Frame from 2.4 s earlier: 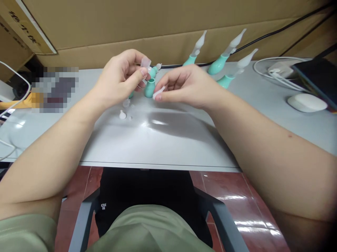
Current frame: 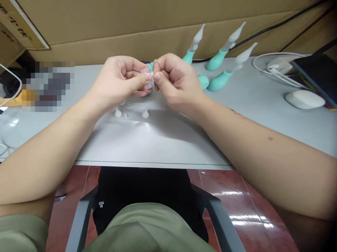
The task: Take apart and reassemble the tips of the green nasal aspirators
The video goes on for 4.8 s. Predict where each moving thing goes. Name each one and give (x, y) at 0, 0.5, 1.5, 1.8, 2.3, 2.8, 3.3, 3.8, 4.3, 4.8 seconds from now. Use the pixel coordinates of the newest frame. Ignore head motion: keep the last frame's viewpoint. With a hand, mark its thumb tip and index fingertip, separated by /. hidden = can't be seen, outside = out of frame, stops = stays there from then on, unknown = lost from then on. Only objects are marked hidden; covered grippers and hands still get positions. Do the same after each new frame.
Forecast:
white pointed nozzle tip: (145, 114) (145, 114) (145, 114) (145, 114) (145, 114) (145, 114) (146, 113) (154, 76) (151, 74) (150, 75)
clear plastic connector chamber: (147, 78) (148, 78) (147, 81) (148, 84) (146, 96) (146, 100) stops
left hand: (161, 78)/(151, 78) (157, 78)/(153, 79) (158, 83)/(151, 81) (160, 88)/(151, 85) (147, 102)/(144, 99) (139, 105)/(145, 99) (141, 113)/(143, 116) (157, 79)/(145, 83) (165, 81)/(153, 75) (166, 77)/(153, 74)
right hand: (139, 76)/(158, 80) (138, 70)/(158, 79) (140, 71)/(156, 81) (146, 74)/(159, 80) (155, 100)/(159, 102) (155, 95)/(158, 96) (152, 83)/(160, 86) (150, 67)/(159, 71) (138, 81)/(155, 76) (141, 75)/(152, 79)

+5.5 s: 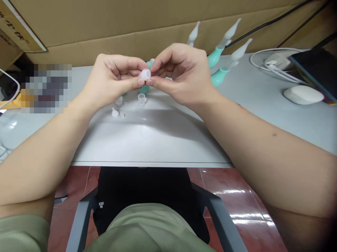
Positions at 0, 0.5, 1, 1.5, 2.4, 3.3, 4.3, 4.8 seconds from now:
white pointed nozzle tip: (145, 75) (144, 74) (144, 75) (144, 71) (140, 76) (162, 64) (149, 83) (152, 65)
clear plastic connector chamber: (142, 99) (142, 99) (142, 99) (142, 99) (142, 99) (142, 99) (142, 98) (146, 80)
left hand: (157, 81)/(147, 72) (155, 81)/(147, 73) (155, 86)/(147, 73) (158, 81)/(148, 72) (155, 79)/(148, 73) (122, 37)/(125, 47) (141, 99)/(142, 97) (154, 83)/(154, 76)
right hand: (135, 81)/(153, 72) (135, 77)/(147, 78) (135, 77)/(147, 82) (132, 71)/(146, 73) (139, 61)/(141, 62) (150, 55)/(159, 55) (142, 87)/(147, 74) (144, 61)/(158, 50)

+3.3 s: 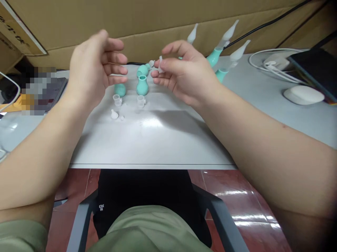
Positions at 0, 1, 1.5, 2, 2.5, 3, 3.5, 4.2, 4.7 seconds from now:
white pointed nozzle tip: (161, 66) (148, 85) (150, 67) (149, 71) (147, 82) (147, 81) (141, 65) stops
clear plastic connector chamber: (141, 102) (142, 100) (145, 82) (143, 84) (142, 86) (142, 84) (138, 77) (141, 82) (142, 82)
left hand: (121, 40)/(124, 50) (140, 100)/(142, 98) (153, 85)/(153, 78) unknown
right hand: (149, 58)/(158, 57) (141, 89)/(146, 76) (143, 64)/(156, 52) (138, 73)/(148, 66) (139, 80)/(147, 79) (135, 83)/(144, 78) (146, 104)/(147, 104) (135, 69)/(150, 75) (133, 74)/(148, 75)

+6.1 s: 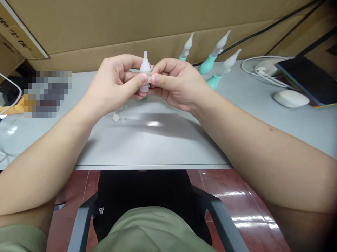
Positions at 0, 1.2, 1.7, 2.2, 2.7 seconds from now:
white pointed nozzle tip: (145, 64) (166, 56) (170, 50) (165, 55) (160, 60)
clear plastic connector chamber: (145, 82) (158, 71) (160, 65) (153, 69) (149, 72)
green aspirator bulb: hidden (147, 92) (147, 87) (137, 86) (135, 87)
left hand: (156, 81)/(149, 79) (143, 95)/(142, 93) (154, 80)/(151, 80) (149, 73)/(142, 88) (157, 77)/(139, 91)
right hand: (141, 76)/(152, 79) (154, 56)/(160, 57) (156, 44)/(165, 51) (143, 59)/(158, 59) (134, 67)/(153, 68)

